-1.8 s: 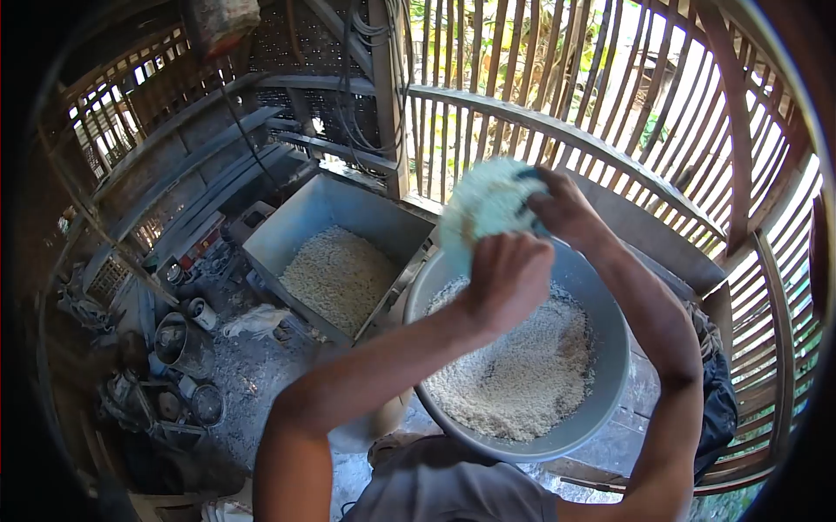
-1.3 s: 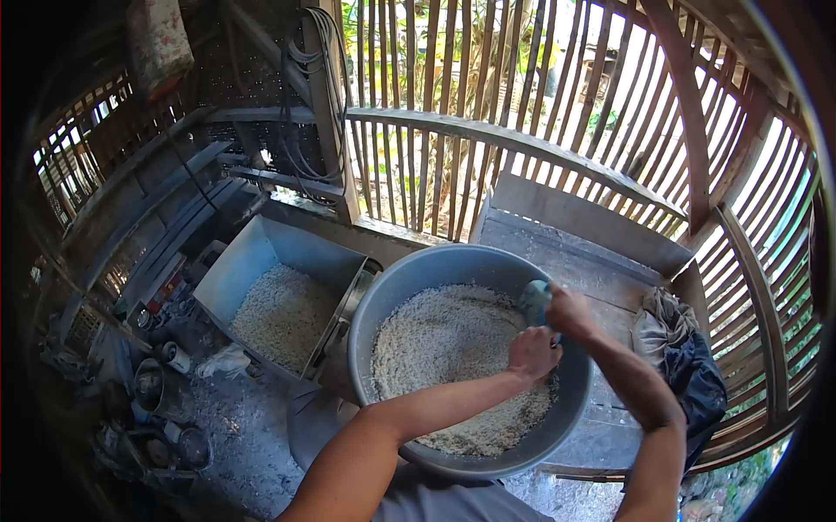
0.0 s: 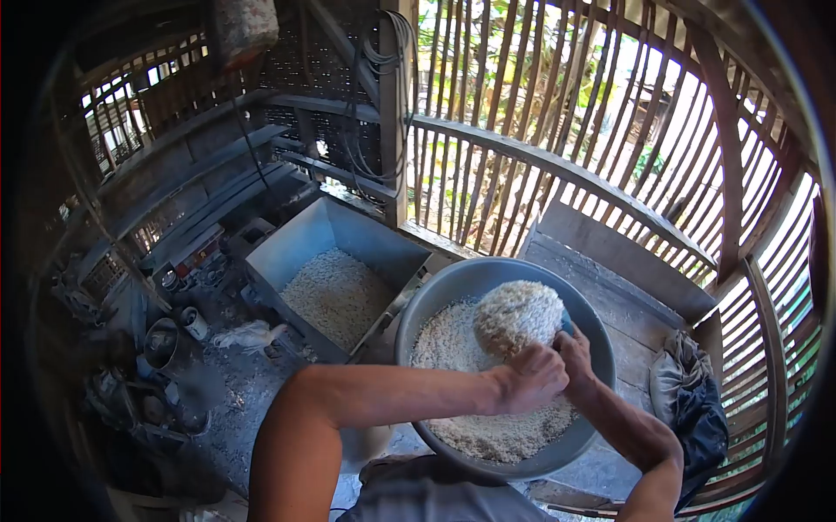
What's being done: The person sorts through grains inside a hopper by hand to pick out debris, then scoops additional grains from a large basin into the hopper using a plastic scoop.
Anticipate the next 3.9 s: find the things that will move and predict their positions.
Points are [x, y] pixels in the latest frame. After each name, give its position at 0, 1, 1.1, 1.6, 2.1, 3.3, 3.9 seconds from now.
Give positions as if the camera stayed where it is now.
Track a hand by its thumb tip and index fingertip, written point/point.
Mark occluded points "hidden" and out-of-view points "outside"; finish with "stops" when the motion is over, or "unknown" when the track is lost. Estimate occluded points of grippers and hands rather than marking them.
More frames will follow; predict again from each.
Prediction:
turquoise plastic scoop: [520, 318] [341, 234] [345, 227] [501, 347] [501, 400] stops
left hand: [545, 382]/[541, 379] [370, 277]/[368, 275] [358, 279]/[356, 277] [340, 277]/[344, 273] [373, 265]/[378, 254] [316, 275]/[325, 272] [334, 302]/[340, 295]
right hand: [552, 338]/[547, 322] [367, 226]/[351, 199] [369, 216]/[355, 186] [527, 346]/[513, 324] [344, 231]/[352, 206] [352, 273]/[351, 269] [363, 310]/[363, 308]

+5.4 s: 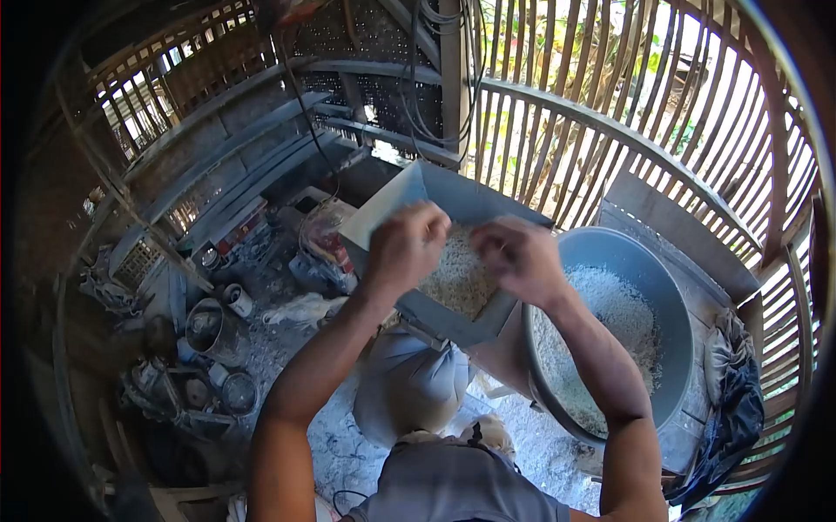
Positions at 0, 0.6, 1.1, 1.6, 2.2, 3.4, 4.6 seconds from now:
left hand: [446, 226]/[442, 224] [451, 238]/[446, 233] [442, 243]/[433, 234] [438, 252]/[429, 244] [440, 255]/[431, 250] [451, 236]/[451, 235] [425, 220]/[423, 207]
right hand: [486, 250]/[480, 242] [475, 248]/[469, 237] [465, 240]/[476, 239] [479, 246]/[484, 246] [479, 249]/[484, 249] [481, 236]/[488, 239] [465, 239]/[470, 227]

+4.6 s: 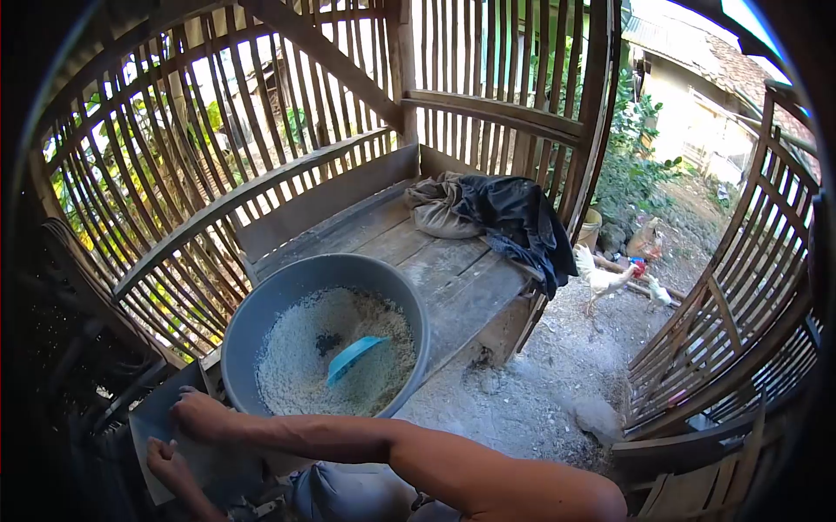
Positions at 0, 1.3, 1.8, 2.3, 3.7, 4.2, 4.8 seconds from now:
left hand: [169, 443]/[159, 437] [177, 451]/[175, 449] [175, 432]/[172, 433] [171, 439]/[166, 430] [183, 440]/[176, 436] [193, 446]/[187, 440] [193, 445]/[188, 442]
right hand: [185, 429]/[180, 420] [172, 413]/[181, 412] [161, 420]/[167, 415] [165, 417]/[170, 411] [186, 425]/[178, 420] [195, 421]/[189, 416] [197, 436]/[191, 428]

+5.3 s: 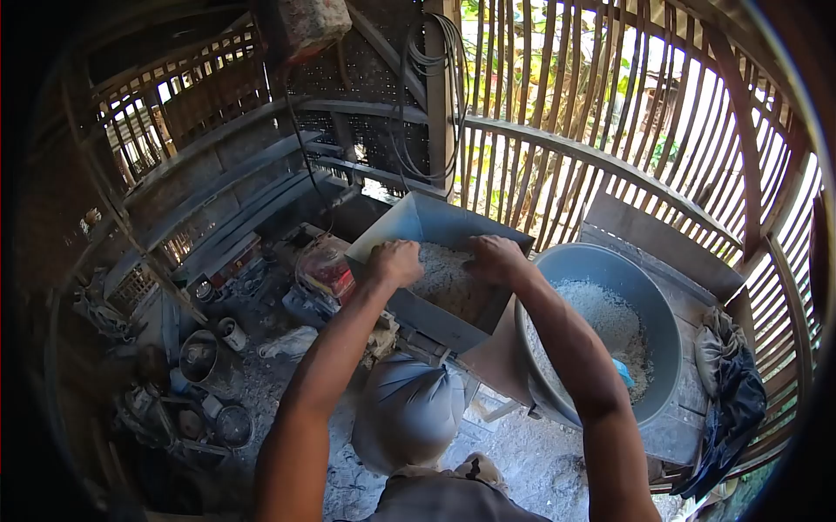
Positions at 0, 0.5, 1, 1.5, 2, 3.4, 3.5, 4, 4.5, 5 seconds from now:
left hand: [411, 263]/[409, 259] [411, 262]/[414, 255] [435, 278]/[440, 272] [433, 293]/[434, 287] [409, 275]/[405, 267] [455, 320]/[449, 319] [458, 303]/[448, 304] [407, 295]/[404, 292] [403, 274]/[403, 268] [435, 265]/[436, 258]
right hand: [469, 271]/[472, 262] [427, 273]/[420, 263] [466, 286]/[462, 280] [460, 307]/[456, 304] [463, 281]/[460, 274] [472, 309]/[469, 315] [476, 291]/[471, 293] [457, 284]/[456, 288] [434, 269]/[432, 259] [462, 253]/[449, 245]

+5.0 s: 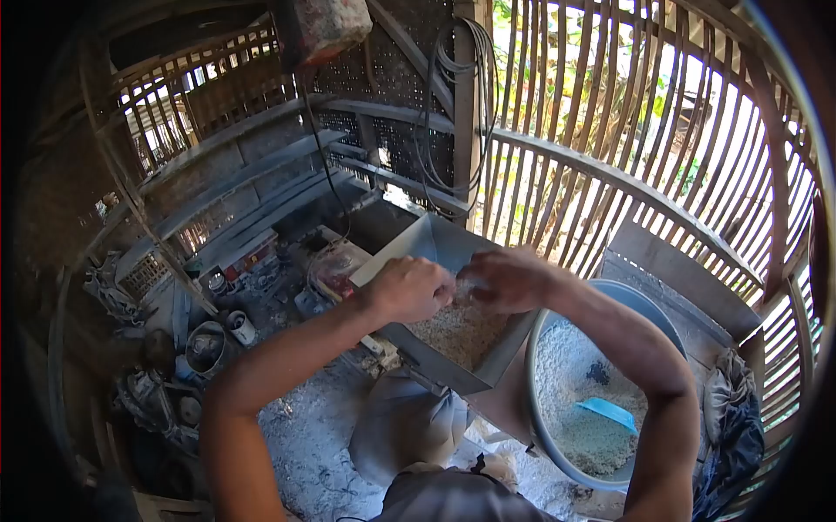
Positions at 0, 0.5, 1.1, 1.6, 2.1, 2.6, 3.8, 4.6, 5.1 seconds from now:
left hand: [444, 301]/[447, 292] [452, 301]/[417, 319] [457, 323]/[449, 323] [455, 327]/[449, 322] [450, 326]/[444, 320] [451, 321]/[454, 299] [461, 311]/[465, 296] [447, 328]/[459, 310] [446, 328]/[459, 311]
right hand: [474, 291]/[462, 279] [495, 318]/[500, 316] [499, 344]/[492, 330] [494, 349]/[497, 347] [491, 355]/[495, 349] [496, 344]/[493, 335] [495, 344]/[491, 328] [478, 346]/[482, 336] [481, 340]/[485, 334]

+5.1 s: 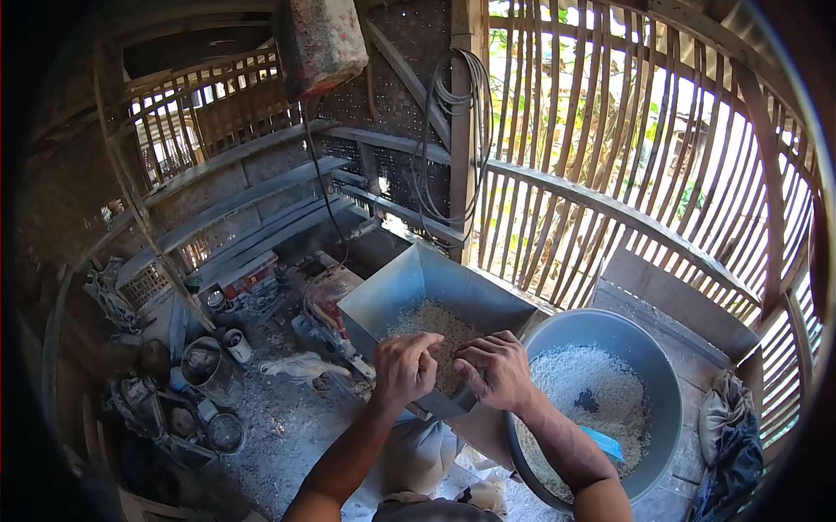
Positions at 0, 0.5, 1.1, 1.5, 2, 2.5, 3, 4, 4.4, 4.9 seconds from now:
left hand: [425, 353]/[438, 337] [425, 354]/[438, 341] [434, 348]/[438, 339] [433, 346]/[431, 345] [446, 331]/[442, 323] [438, 327]/[437, 316] [445, 336]/[447, 326] [442, 333]/[435, 332] stops
right hand: [458, 366]/[463, 361] [458, 368]/[466, 365] [461, 366]/[465, 359] [461, 362]/[464, 342] [458, 358]/[466, 334] [482, 337]/[485, 311] [479, 354]/[471, 334] [471, 367]/[463, 346] stops

